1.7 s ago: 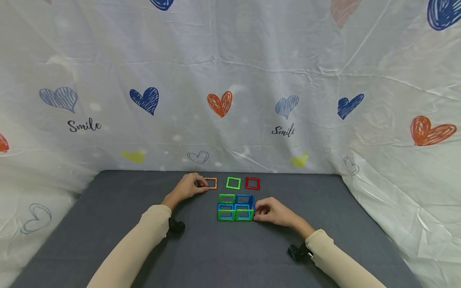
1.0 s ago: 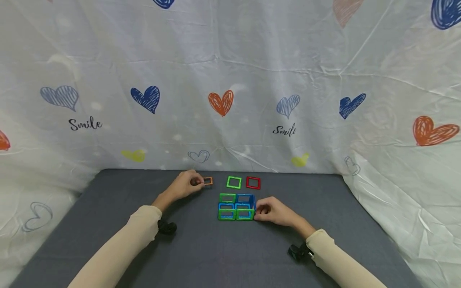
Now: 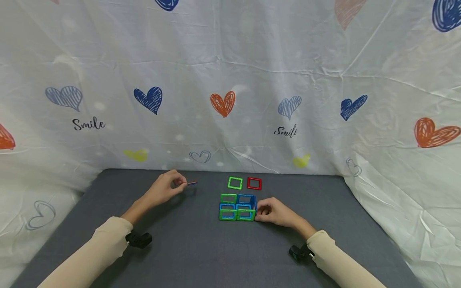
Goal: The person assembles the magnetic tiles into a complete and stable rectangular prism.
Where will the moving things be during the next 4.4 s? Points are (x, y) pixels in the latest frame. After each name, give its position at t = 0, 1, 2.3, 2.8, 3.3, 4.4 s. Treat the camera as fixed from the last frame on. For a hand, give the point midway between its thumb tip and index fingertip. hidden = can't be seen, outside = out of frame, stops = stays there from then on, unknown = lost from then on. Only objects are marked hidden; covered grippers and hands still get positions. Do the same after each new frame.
orange and blue square magnetic tile: (190, 183) (190, 196) (211, 204) (214, 205) (216, 206) (219, 207)
left hand: (184, 186) (183, 194) (207, 202) (211, 203) (213, 205) (218, 205)

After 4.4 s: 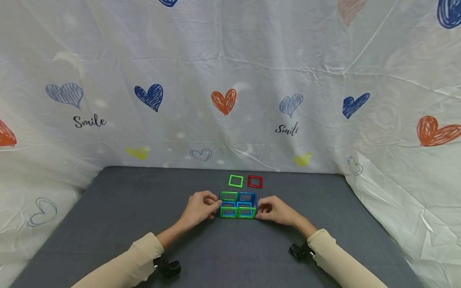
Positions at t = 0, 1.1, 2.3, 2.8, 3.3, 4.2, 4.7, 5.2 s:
left hand: (218, 203) (218, 208) (218, 215) stops

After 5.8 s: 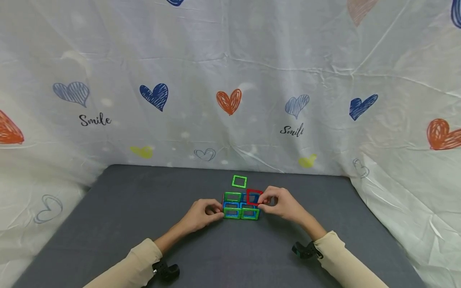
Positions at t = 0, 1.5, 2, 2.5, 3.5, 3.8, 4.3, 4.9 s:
green square magnetic tile: (240, 182) (240, 182) (240, 182) (240, 182) (240, 182) (240, 181) (241, 182) (250, 183)
right hand: (258, 206) (265, 192) (258, 187) (248, 186) (240, 188) (241, 188) (242, 188) (252, 189)

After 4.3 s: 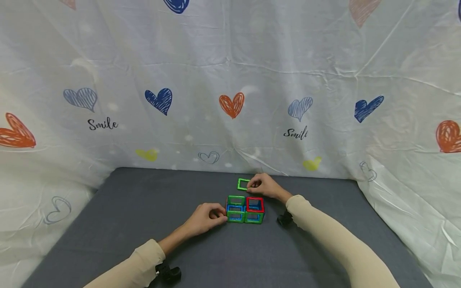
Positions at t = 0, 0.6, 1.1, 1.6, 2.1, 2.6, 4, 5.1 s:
green square magnetic tile: (245, 185) (254, 186) (261, 185) (260, 188) (251, 192) (242, 198) (236, 203) (236, 203)
left hand: (226, 219) (226, 218) (226, 218) (226, 218) (226, 218) (226, 218) (222, 207) (226, 202)
right hand: (245, 191) (255, 192) (263, 192) (262, 197) (253, 201) (243, 206) (261, 201) (260, 206)

